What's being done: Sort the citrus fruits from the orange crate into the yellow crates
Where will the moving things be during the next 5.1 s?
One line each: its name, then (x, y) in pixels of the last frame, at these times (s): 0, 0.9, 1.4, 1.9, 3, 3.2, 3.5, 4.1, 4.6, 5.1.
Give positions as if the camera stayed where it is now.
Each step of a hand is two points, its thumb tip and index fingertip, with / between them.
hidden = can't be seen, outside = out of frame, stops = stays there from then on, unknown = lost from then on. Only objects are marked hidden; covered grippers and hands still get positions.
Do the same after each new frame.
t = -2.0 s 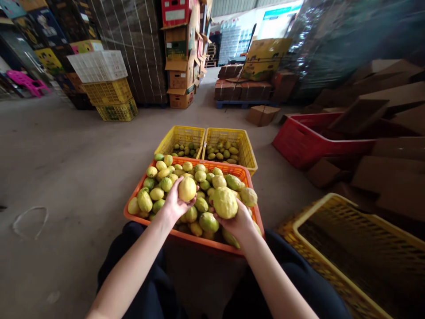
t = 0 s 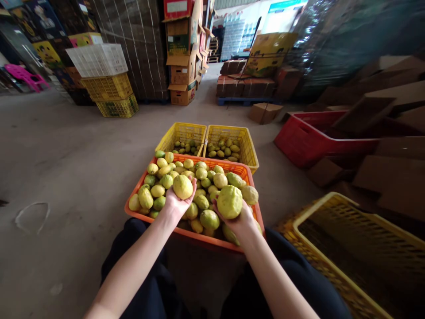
yellow lemon: (183, 186) (191, 185) (196, 180) (202, 181) (196, 177) (197, 183) (194, 187) (194, 185) (191, 185) (190, 189)
large bumpy yellow-green citrus: hidden (226, 197) (225, 188) (224, 187) (224, 187) (221, 194) (221, 196) (221, 194) (222, 196) (225, 200)
left hand: (179, 182)/(183, 173) (185, 179)/(194, 177) (206, 182)/(195, 169) (211, 188)/(206, 172) (206, 181)/(194, 170) (197, 172)/(195, 173) (190, 177)/(201, 181) (191, 172)/(198, 172) (188, 177)/(196, 175) (185, 180)/(193, 178)

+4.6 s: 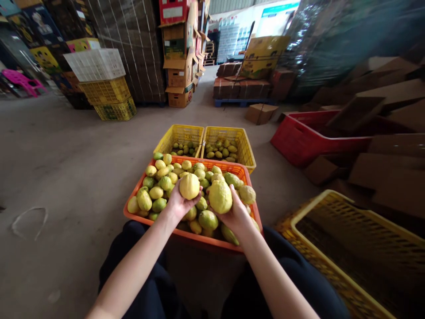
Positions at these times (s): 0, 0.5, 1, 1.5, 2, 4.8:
yellow lemon: (189, 186) (188, 190) (187, 191) (190, 204) (185, 187) hidden
large bumpy yellow-green citrus: (220, 196) (223, 200) (226, 202) (228, 213) (225, 200) hidden
left hand: (185, 178)/(194, 176) (183, 181)/(191, 179) (186, 174)/(191, 179) (194, 183)/(197, 199) (180, 174)/(190, 174) (168, 223)/(167, 219)
right hand: (226, 179)/(216, 186) (225, 184)/(219, 187) (228, 184)/(223, 187) (233, 195)/(221, 201) (233, 182)/(221, 182) (212, 181)/(217, 177)

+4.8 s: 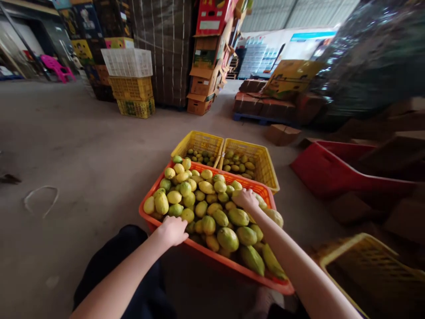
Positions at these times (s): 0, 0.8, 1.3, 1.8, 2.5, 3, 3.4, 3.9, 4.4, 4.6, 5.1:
large smooth pale yellow citrus: (240, 198) (283, 188) (306, 252) (260, 220) (262, 221) (267, 227) (264, 224) (261, 222) (250, 216) (246, 214) (242, 216)
small green lemon: hidden hidden (184, 181) (219, 202) (230, 212) (235, 216) (239, 217) (238, 216) (220, 205) stops
left hand: (186, 234)/(183, 228) (187, 201)/(188, 191) (203, 192)/(198, 183) (221, 184)/(228, 189) (230, 190)/(243, 201) (234, 201)/(244, 212) (238, 202)/(246, 214) (238, 202)/(244, 210) (214, 194)/(216, 194) stops
right hand: (233, 197)/(237, 193) (276, 186)/(292, 180) (312, 236)/(297, 230) (264, 204)/(258, 204) (267, 212)/(256, 204) (269, 222)/(264, 209) (268, 217)/(260, 206) (267, 213)/(257, 206) unknown

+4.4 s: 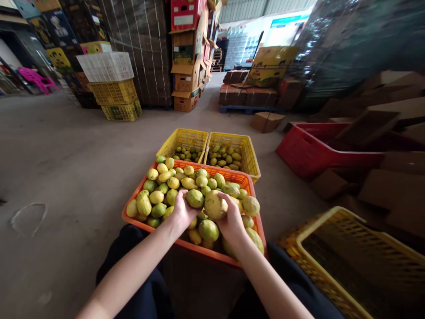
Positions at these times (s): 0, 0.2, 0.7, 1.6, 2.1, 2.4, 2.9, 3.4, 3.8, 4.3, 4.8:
large smooth pale yellow citrus: (218, 205) (216, 204) (215, 206) (216, 207) (219, 192) (219, 194) (220, 197) (213, 209) (213, 203) (214, 199) (221, 204)
small green lemon: (195, 198) (195, 198) (194, 199) (196, 195) (197, 192) (194, 192) (197, 190) (188, 198) stops

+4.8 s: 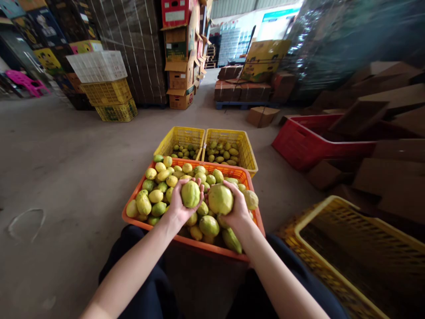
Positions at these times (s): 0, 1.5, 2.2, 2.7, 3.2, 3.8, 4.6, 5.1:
large smooth pale yellow citrus: (220, 199) (227, 187) (229, 184) (227, 194) (220, 195) (221, 197) stops
small green lemon: (190, 194) (192, 182) (188, 185) (189, 189) (189, 189) (190, 188) (186, 187) (187, 190)
left hand: (189, 181)/(191, 179) (186, 176)/(194, 173) (182, 172)/(194, 175) (185, 180)/(191, 175) (185, 181)/(192, 177) (183, 179)/(192, 177) stops
right hand: (220, 180)/(218, 183) (231, 175)/(224, 176) (235, 173)/(225, 173) (228, 181)/(221, 179) (226, 184)/(220, 184) (223, 187)/(218, 183) (223, 185)/(222, 188) (224, 190)/(221, 189)

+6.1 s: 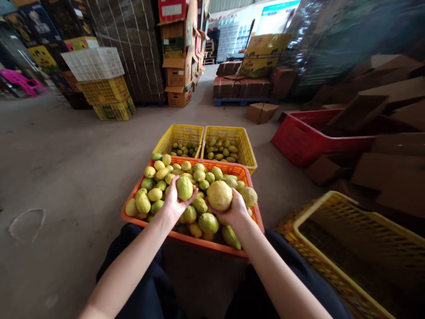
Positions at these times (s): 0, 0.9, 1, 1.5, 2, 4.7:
left hand: (178, 176)/(183, 176) (175, 174)/(179, 175) (173, 178)/(180, 175) (177, 176)/(187, 174) (181, 171)/(188, 183) (166, 210)/(166, 205)
right hand: (225, 187)/(221, 186) (223, 186)/(220, 186) (223, 187)/(221, 184) (222, 183)/(218, 183) (226, 180)/(216, 183) (222, 154)/(216, 157)

